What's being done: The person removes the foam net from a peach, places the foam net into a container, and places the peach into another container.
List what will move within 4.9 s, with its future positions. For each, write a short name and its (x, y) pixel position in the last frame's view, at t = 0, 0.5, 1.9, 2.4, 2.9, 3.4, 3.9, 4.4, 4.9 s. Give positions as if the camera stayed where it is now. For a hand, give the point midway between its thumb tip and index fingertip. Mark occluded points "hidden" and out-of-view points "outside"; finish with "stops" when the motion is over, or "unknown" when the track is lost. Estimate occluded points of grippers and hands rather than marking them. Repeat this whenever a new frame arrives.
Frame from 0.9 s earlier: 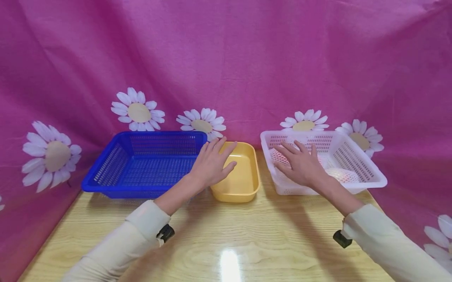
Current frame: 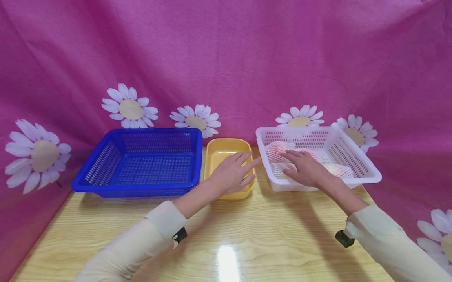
yellow-pink peach: (282, 171) (282, 171) (283, 169) (284, 168) (284, 167) (284, 166) (288, 163) (291, 159) (289, 156)
white foam net: (280, 170) (280, 170) (283, 168) (283, 167) (283, 166) (284, 166) (288, 162) (289, 158) (288, 155)
left hand: (259, 166) (269, 172) (284, 179) stops

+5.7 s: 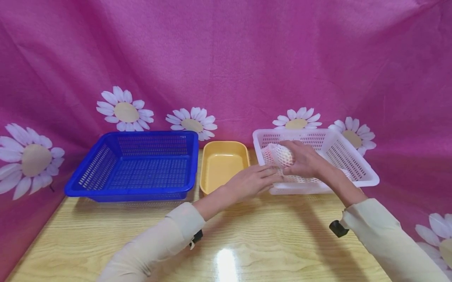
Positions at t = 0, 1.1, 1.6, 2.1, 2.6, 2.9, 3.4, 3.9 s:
yellow-pink peach: (283, 157) (268, 157) (259, 160) (252, 167) (244, 179) (242, 187) (238, 201) (235, 211)
white foam net: (281, 156) (266, 156) (257, 160) (250, 166) (242, 179) (239, 186) (236, 200) (233, 210)
left hand: (279, 180) (249, 176) (238, 177) (231, 181) (225, 191) (222, 197) (219, 201) (218, 207)
right hand: (282, 156) (265, 157) (257, 160) (249, 167) (241, 179) (240, 186) (237, 199) (235, 208)

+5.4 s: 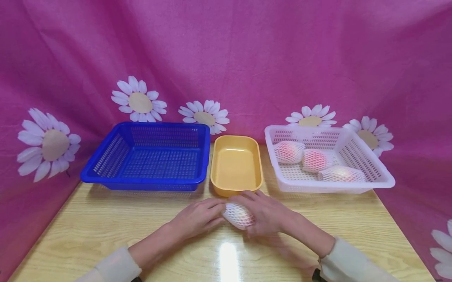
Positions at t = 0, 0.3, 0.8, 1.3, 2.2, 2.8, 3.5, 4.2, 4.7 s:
left hand: (228, 211) (225, 211) (221, 209) (212, 208) (194, 207) (184, 207) (188, 207) (201, 210) (212, 210)
right hand: (240, 212) (241, 211) (247, 214) (256, 211) (271, 211) (278, 215) (277, 216) (268, 213) (259, 211)

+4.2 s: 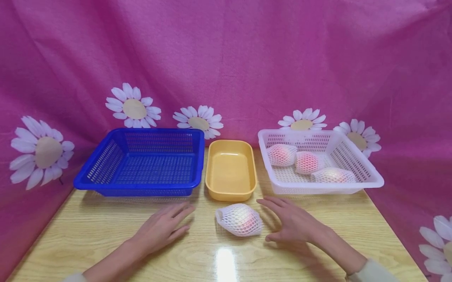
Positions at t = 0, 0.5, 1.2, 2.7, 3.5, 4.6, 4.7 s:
yellow-pink peach: (241, 220) (241, 220) (239, 221) (241, 205) (243, 191) stops
white foam net: (240, 220) (240, 220) (237, 221) (240, 205) (240, 191) stops
left hand: (196, 213) (207, 213) (220, 215) (225, 202) (224, 188) (238, 189) (238, 189)
right hand: (263, 215) (253, 213) (242, 216) (246, 203) (246, 189) (244, 185) (243, 186)

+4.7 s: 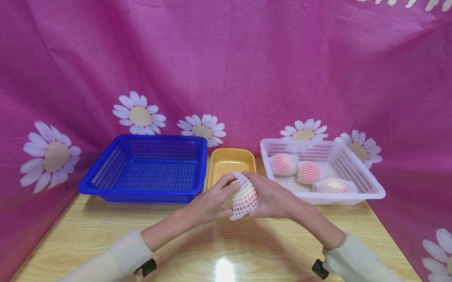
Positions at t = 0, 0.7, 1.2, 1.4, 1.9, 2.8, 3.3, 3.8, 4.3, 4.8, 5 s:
yellow-pink peach: (244, 197) (230, 189) (223, 185) (218, 184) (204, 180) (196, 182) (194, 181) (192, 179) (188, 175) (183, 170) (181, 170)
white foam net: (244, 196) (244, 187) (239, 179) (238, 175) (234, 168) (227, 176) (225, 186) (222, 186) (221, 188) (239, 186) (239, 186)
left hand: (240, 196) (234, 187) (227, 184) (221, 183) (208, 181) (200, 182) (199, 181) (197, 179) (193, 176) (188, 171) (187, 170)
right hand: (245, 193) (250, 181) (247, 172) (248, 167) (244, 163) (238, 170) (235, 183) (230, 190) (228, 189) (215, 180) (209, 181)

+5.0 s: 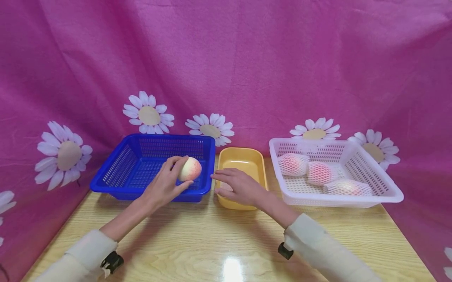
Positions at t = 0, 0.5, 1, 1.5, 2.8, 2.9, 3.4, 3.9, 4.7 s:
yellow-pink peach: (189, 169) (186, 166) (185, 166) (184, 169) (183, 178) (183, 178) (182, 180) (179, 181) (180, 184)
left hand: (195, 169) (192, 166) (191, 164) (191, 167) (189, 176) stops
right hand: (217, 181) (210, 185) (205, 187) (201, 186) stops

